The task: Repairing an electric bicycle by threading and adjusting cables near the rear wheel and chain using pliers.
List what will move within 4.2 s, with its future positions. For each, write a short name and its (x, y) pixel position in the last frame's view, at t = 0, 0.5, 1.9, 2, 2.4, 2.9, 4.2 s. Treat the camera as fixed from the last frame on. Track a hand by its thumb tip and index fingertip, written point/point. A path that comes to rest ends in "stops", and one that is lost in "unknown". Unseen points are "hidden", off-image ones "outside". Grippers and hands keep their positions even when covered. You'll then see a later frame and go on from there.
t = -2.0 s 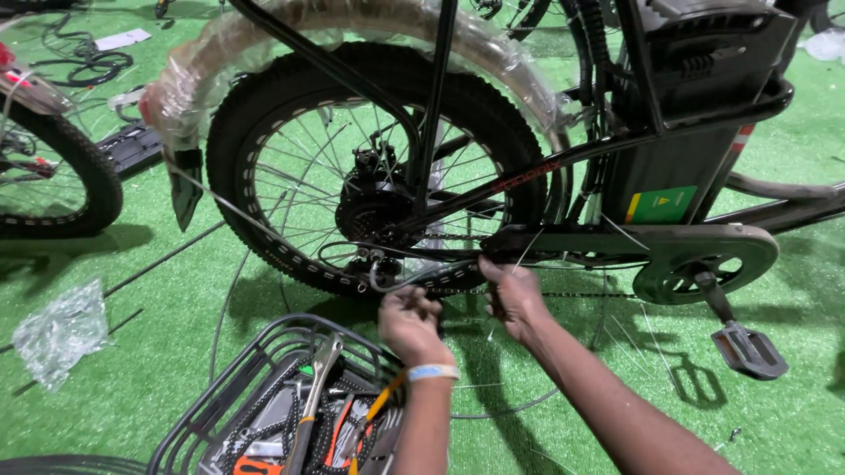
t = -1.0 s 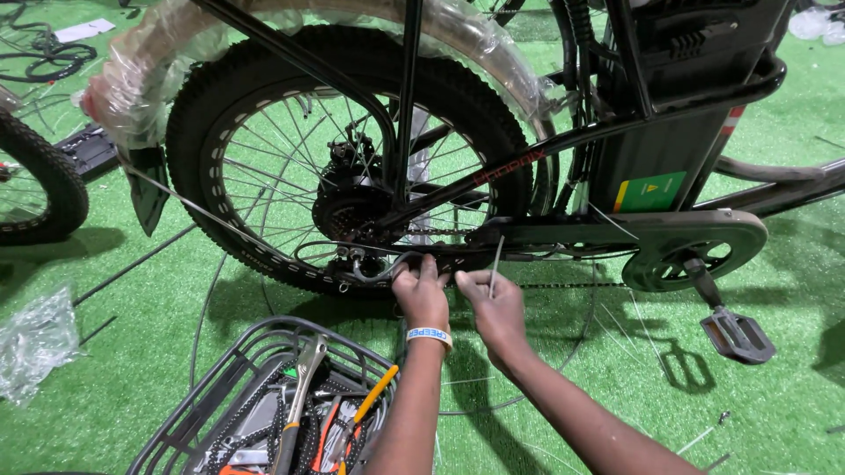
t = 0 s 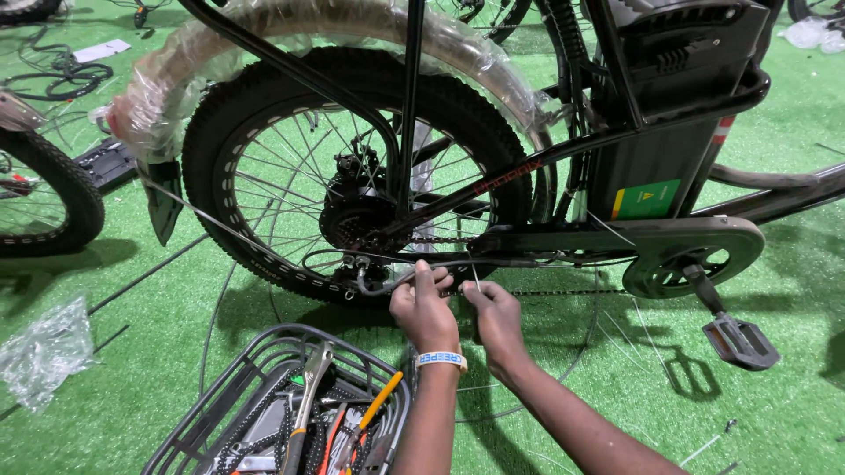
white zip tie: (474, 272) hidden (484, 256) (485, 256) (469, 282) (447, 302) (446, 279)
left hand: (420, 265)/(430, 272) (414, 283)/(421, 276) (409, 280)/(404, 272) (409, 280)/(403, 274) (409, 279)/(405, 273) (414, 275)/(422, 278) (422, 271)/(441, 270)
right hand: (466, 287)/(458, 289) (480, 260)/(481, 278) (474, 276)/(478, 275) (471, 275)/(478, 275) (475, 301)/(463, 299) (445, 279)/(442, 275) (453, 282)/(445, 274)

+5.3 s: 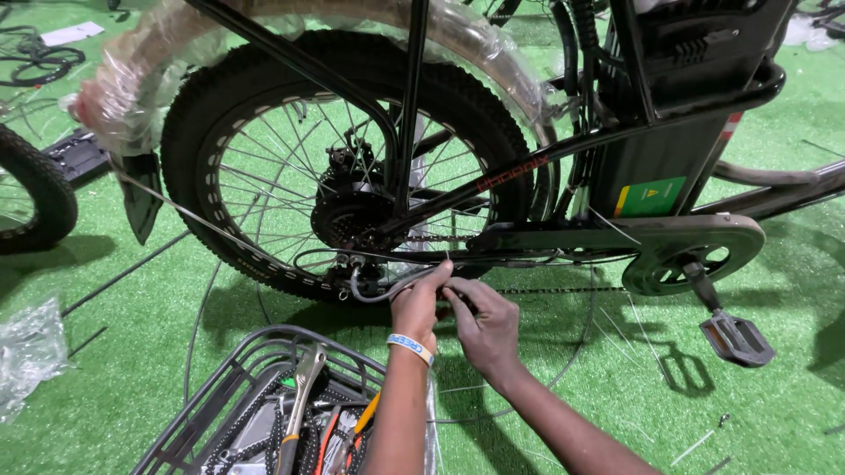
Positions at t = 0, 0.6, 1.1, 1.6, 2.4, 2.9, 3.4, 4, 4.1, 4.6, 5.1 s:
left hand: (453, 268)/(446, 276) (442, 277)/(437, 274) stops

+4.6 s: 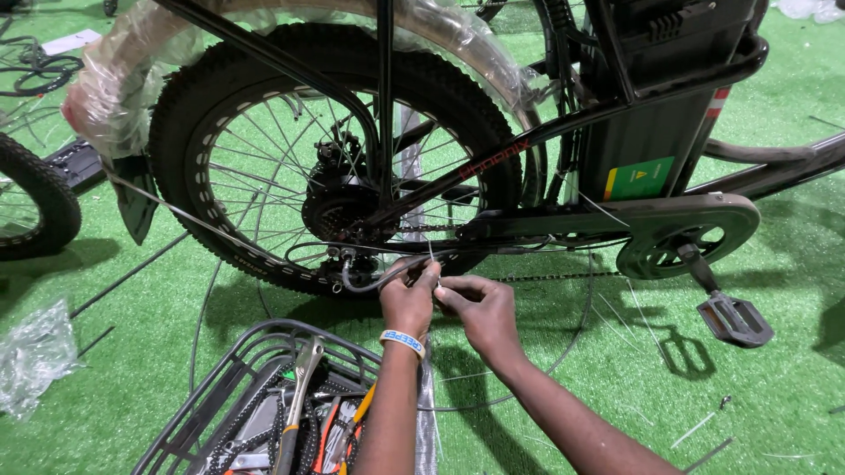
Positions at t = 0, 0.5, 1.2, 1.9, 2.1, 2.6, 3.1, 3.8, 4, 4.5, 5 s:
white zip tie: (433, 264) (437, 265) (446, 265) (437, 272) (431, 272) (430, 271) (427, 263) (426, 275) (430, 279) (431, 273) (435, 284)
left hand: (433, 266)/(430, 261) (437, 271)/(436, 268) (441, 281)/(437, 273) (432, 270)/(423, 263) (422, 270)/(411, 261) (418, 278)/(421, 272) (429, 273)/(429, 272) (430, 263)/(428, 265) (420, 262)/(418, 263) (420, 263)/(419, 265) (427, 270)/(424, 265)
right hand: (437, 293)/(442, 282) (441, 294)/(447, 281) (446, 283)/(457, 274) (442, 307)/(460, 311) (443, 305)/(458, 304) (437, 334)/(443, 327) (429, 303)/(426, 304) (422, 308)/(426, 312) (432, 291)/(432, 298) (439, 294)/(438, 291) (443, 297)/(444, 292)

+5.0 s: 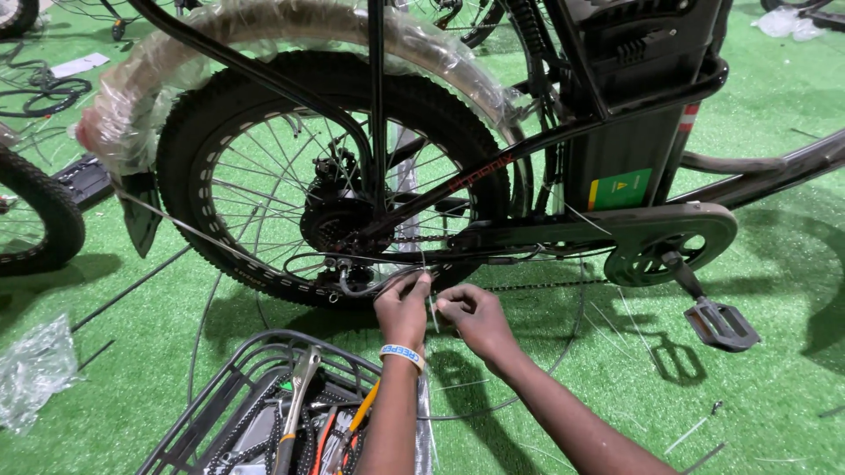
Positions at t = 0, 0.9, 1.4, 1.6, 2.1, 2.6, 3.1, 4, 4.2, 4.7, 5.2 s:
left hand: (423, 279)/(421, 274) (426, 284)/(425, 278) (423, 287)/(419, 281) (423, 285)/(419, 280) (475, 287)/(472, 286) (545, 285)/(535, 249) (536, 284)/(526, 255) (536, 268)/(527, 258) (542, 260)/(534, 264) (553, 271)/(547, 259) (545, 268)/(546, 252)
right hand: (438, 304)/(440, 299) (517, 254)/(524, 262) (543, 257)/(549, 256) (556, 255)/(566, 251) (548, 252)/(556, 246) (561, 262)/(565, 246) (562, 253)/(568, 244) (562, 258)/(564, 253) (561, 256)/(560, 252) (569, 259)/(563, 256) (566, 255)/(561, 261)

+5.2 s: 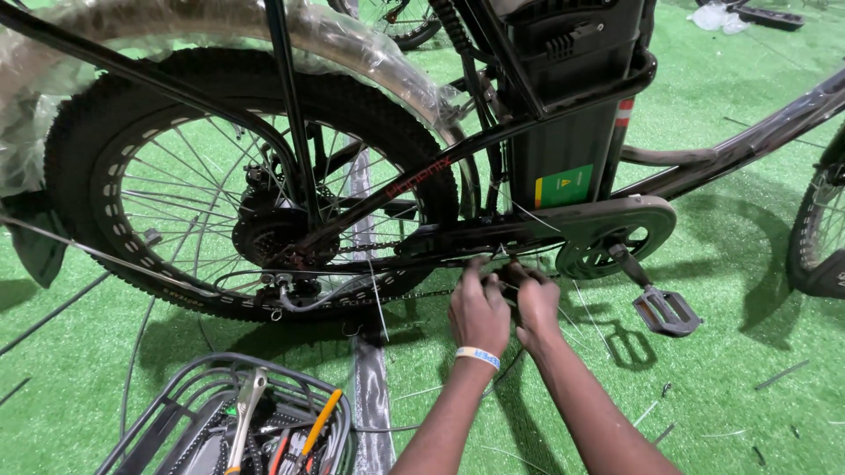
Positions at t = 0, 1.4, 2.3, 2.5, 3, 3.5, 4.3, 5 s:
orange-handled pliers: (287, 457) hidden hidden hidden (270, 466) (233, 464) (303, 394) (340, 356)
yellow-handled cutters: (317, 429) (317, 429) outside outside (278, 461) (346, 401) stops
left hand: (490, 279)/(490, 263) (491, 260)/(501, 283) (283, 459)/(278, 468) (276, 457)/(274, 458) (256, 474)/(235, 457) (220, 420)/(226, 412) (294, 367)/(296, 348) (323, 359)/(330, 325)
right hand: (514, 262)/(510, 267) (521, 268)/(513, 271) (265, 471)/(269, 461) (270, 433)/(262, 428) (271, 413)/(268, 404) (260, 443)/(274, 460) (330, 441)/(307, 428) (394, 345)/(372, 344)

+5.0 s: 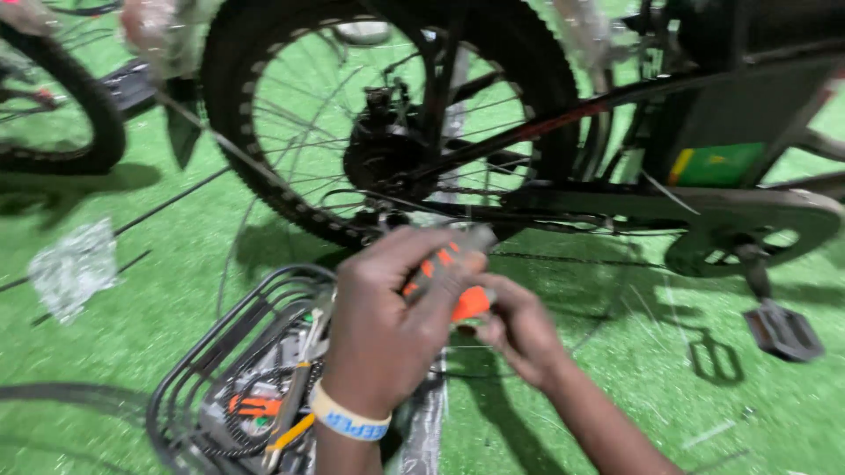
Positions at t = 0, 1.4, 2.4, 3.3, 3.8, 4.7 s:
orange-handled pliers: (452, 280) (641, 289) (647, 288) (643, 287) (660, 279) (661, 286)
left hand: (470, 266)/(479, 236) (633, 254)/(645, 252) (627, 251)/(634, 250) (596, 237)/(588, 258) (596, 235)/(588, 234) (653, 241)/(658, 243)
right hand: (491, 287)/(468, 281) (640, 309)/(634, 317) (643, 293)/(631, 294) (629, 289)/(633, 309) (646, 285)/(660, 306) (642, 303)/(648, 315)

